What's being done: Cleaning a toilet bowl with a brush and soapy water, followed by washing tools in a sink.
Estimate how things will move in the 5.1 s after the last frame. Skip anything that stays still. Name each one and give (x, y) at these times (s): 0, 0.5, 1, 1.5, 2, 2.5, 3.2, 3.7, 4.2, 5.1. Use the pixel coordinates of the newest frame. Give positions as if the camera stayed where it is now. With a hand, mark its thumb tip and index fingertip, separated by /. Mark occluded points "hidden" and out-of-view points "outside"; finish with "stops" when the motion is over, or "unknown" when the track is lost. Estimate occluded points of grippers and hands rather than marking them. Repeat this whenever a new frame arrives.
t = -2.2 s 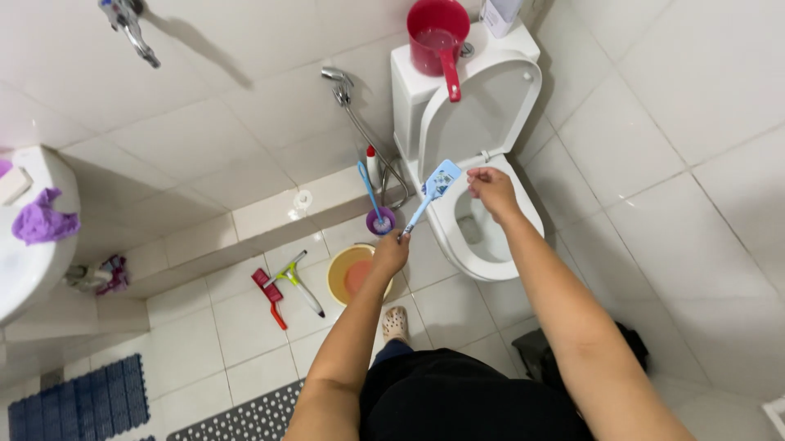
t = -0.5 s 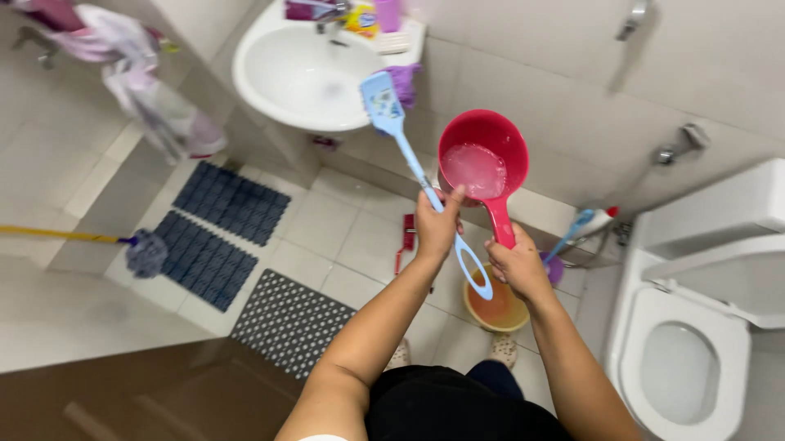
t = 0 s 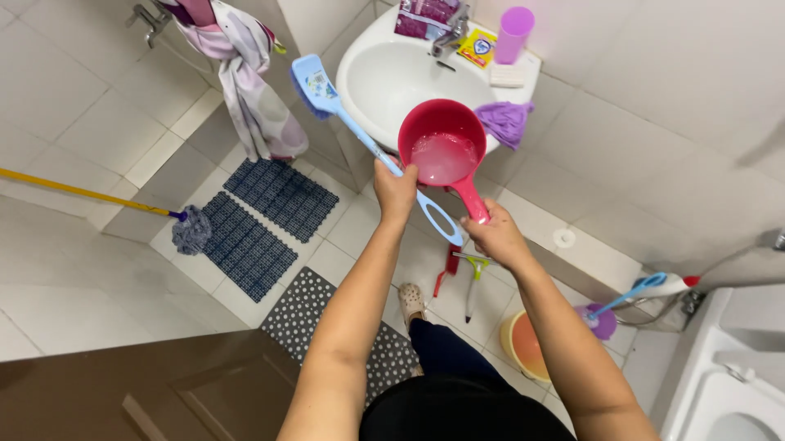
light blue long-handled brush: (374, 148) (385, 97) (388, 62) (386, 59) (406, 61) (429, 45) (450, 17) (437, 3) (438, 8) (489, 1)
red plastic water dipper: (443, 146) (430, 106) (462, 75) (462, 75) (462, 75) (462, 75) (462, 75) (462, 75) (462, 75) (501, 55)
off-white soap bar: (508, 76) (508, 76) (506, 66) (463, 117) hidden hidden hidden (549, 47) stops
left hand: (412, 164)/(396, 163) (412, 116)/(397, 117) (402, 71)/(402, 81) (381, 83)/(380, 91) (391, 76)/(392, 78) (419, 56)/(413, 64) (434, 25)/(436, 27) (423, 12)/(427, 11) (427, 14)/(430, 15) (465, 17)/(475, 16)
right hand: (464, 221)/(468, 214) (466, 133)/(463, 150) (498, 76)/(501, 54) (453, 100)/(462, 92) (457, 123)/(463, 123) (457, 121)/(460, 122) (469, 87)/(477, 85) (523, 48)/(559, 36) (465, 111)/(472, 106) (480, 91)/(488, 103)

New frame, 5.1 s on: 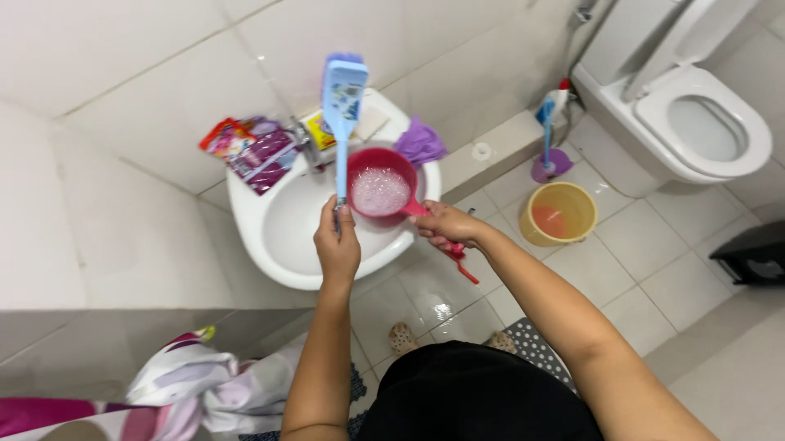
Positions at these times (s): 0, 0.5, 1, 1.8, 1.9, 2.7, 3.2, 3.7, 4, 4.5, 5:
light blue long-handled brush: (341, 178) (588, 157) (714, 154) (691, 114) (682, 124) (673, 119) (676, 100) (671, 92) (676, 86) (640, 106) (675, 86)
red plastic water dipper: (383, 186) (691, 152) outside (782, 90) (767, 89) (744, 85) (751, 59) (751, 47) (753, 51) (760, 52) (773, 49)
left hand: (345, 208)/(342, 195) (588, 183)/(577, 171) (707, 163)/(701, 154) (692, 123)/(683, 127) (680, 131)/(673, 130) (671, 129)/(659, 119) (679, 111)/(670, 103) (671, 102)/(665, 94) (674, 95)/(675, 82) (639, 117)/(635, 109) (677, 89)/(671, 83)
right hand: (410, 223)/(418, 218) (701, 214)/(697, 208) outside (784, 113)/(784, 121) (771, 113)/(772, 120) (742, 106)/(741, 109) (744, 82)/(744, 84) (743, 72)/(743, 73) (746, 71)/(748, 74) (748, 73)/(752, 76) (756, 70)/(759, 73)

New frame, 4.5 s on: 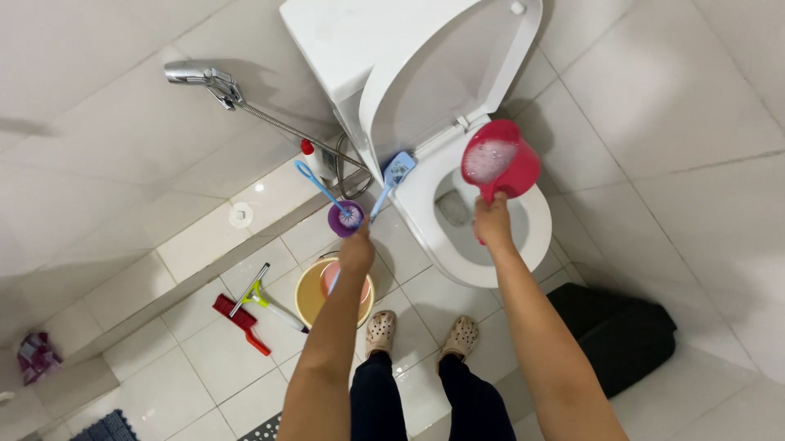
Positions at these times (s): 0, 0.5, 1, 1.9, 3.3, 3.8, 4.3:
light blue long-handled brush: (374, 212) (427, 176) (439, 186) (489, 266) (399, 267) (373, 230) (367, 200)
red plastic water dipper: (498, 162) (511, 161) (545, 175) (573, 259) (469, 252) (471, 195) (471, 119)
left hand: (369, 233)/(370, 215) (425, 184)/(426, 168) (437, 202)/(435, 186) (481, 275)/(488, 262) (398, 279)/(394, 280) (372, 246)/(369, 238) (368, 209)/(366, 201)
right hand: (479, 196)/(487, 198) (488, 192)/(495, 195) (525, 204)/(531, 207) (548, 286)/(554, 288) (459, 289)/(465, 286) (477, 224)/(477, 222) (452, 168)/(450, 156)

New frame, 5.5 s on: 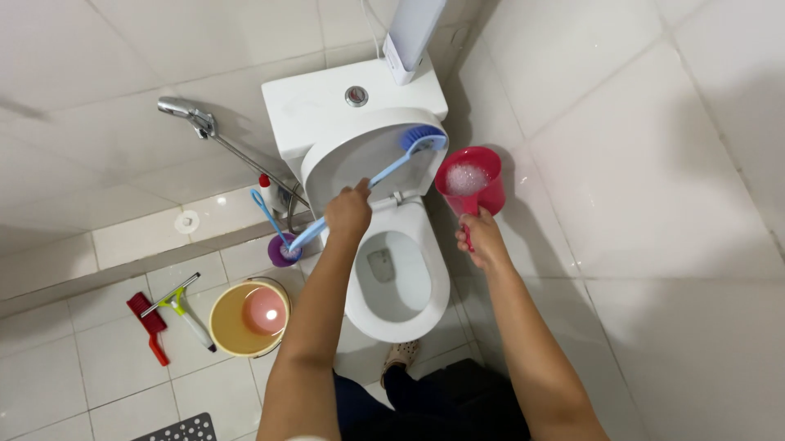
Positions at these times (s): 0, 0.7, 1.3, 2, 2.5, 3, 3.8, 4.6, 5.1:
light blue long-handled brush: (368, 184) (369, 212) (335, 225) (301, 213) (280, 258) (291, 297) (311, 247) (356, 237) (294, 293)
red plastic water dipper: (471, 183) (452, 202) (428, 192) (372, 220) (384, 223) (373, 252) (400, 247) (415, 253) (378, 282)
left hand: (366, 193)/(367, 181) (365, 219)/(366, 214) (334, 231)/(334, 224) (298, 220)/(299, 210) (277, 271)/(275, 260) (292, 300)/(289, 290) (304, 256)/(305, 246) (352, 242)/(356, 242) (289, 299)/(290, 296)
right hand: (461, 217)/(465, 211) (438, 236)/(441, 226) (414, 239)/(425, 219) (377, 253)/(378, 255) (391, 256)/(391, 257) (378, 283)/(377, 284) (398, 280)/(397, 282) (407, 289)/(409, 284) (370, 314)/(371, 311)

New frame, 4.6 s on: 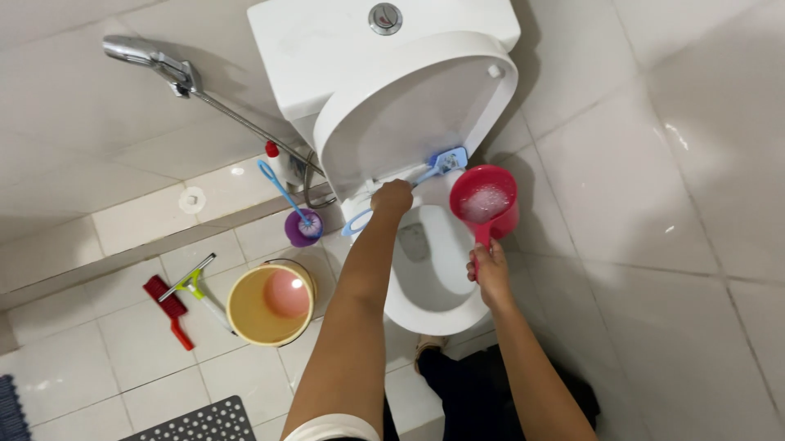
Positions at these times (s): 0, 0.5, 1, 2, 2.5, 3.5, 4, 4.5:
light blue long-handled brush: (406, 187) (341, 254) (369, 245) (453, 259) (445, 320) (345, 287) (405, 282) (470, 292)
red plastic water dipper: (483, 203) (445, 239) (473, 252) (548, 261) (523, 336) (422, 339) (474, 337) (563, 335)
left hand: (402, 194)/(405, 194) (336, 261)/(337, 257) (364, 257)/(366, 250) (450, 253)/(447, 253) (445, 323)/(445, 318) (344, 300)/(346, 288) (399, 293)/(402, 284) (469, 304)/(463, 290)
right hand: (476, 246)/(476, 240) (438, 277)/(437, 272) (463, 285)/(459, 287) (520, 300)/(525, 289) (495, 363)/(500, 353) (409, 385)/(408, 378) (456, 372)/(454, 372) (545, 358)/(539, 356)

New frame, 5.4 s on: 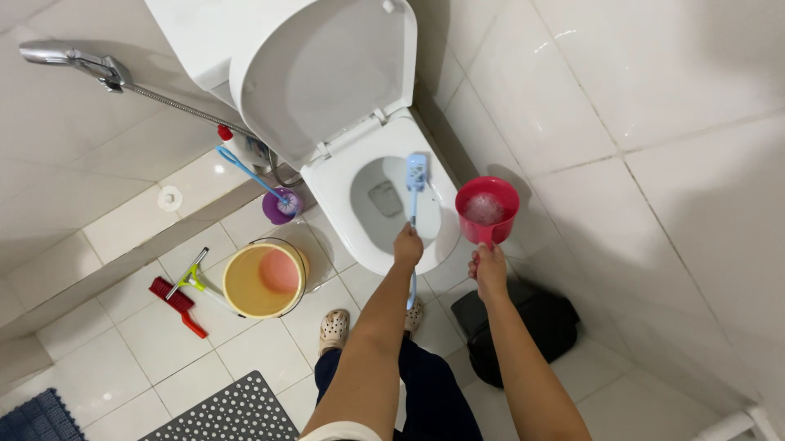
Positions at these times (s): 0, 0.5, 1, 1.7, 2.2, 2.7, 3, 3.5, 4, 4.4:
light blue long-handled brush: (412, 224) (411, 222) (383, 230) (324, 251) (286, 254) (286, 219) (268, 190) (298, 131) (267, 180) (273, 161)
red plastic water dipper: (487, 211) (492, 202) (479, 223) (385, 260) (363, 245) (404, 195) (419, 168) (453, 157) (395, 136) (371, 164)
left hand: (412, 228)/(410, 221) (410, 229)/(409, 222) (382, 234)/(382, 227) (321, 262)/(325, 249) (282, 272)/(289, 266) (288, 235)/(288, 226) (269, 205)/(261, 178) (292, 146)/(299, 115) (269, 202)/(263, 183) (275, 182)/(267, 161)
right hand: (480, 243)/(479, 245) (496, 238)/(487, 241) (465, 255)/(465, 252) (392, 285)/(379, 294) (368, 271)/(362, 270) (417, 221)/(419, 225) (451, 196)/(446, 207) (475, 194)/(467, 200) (427, 186)/(424, 194) (406, 207)/(399, 206)

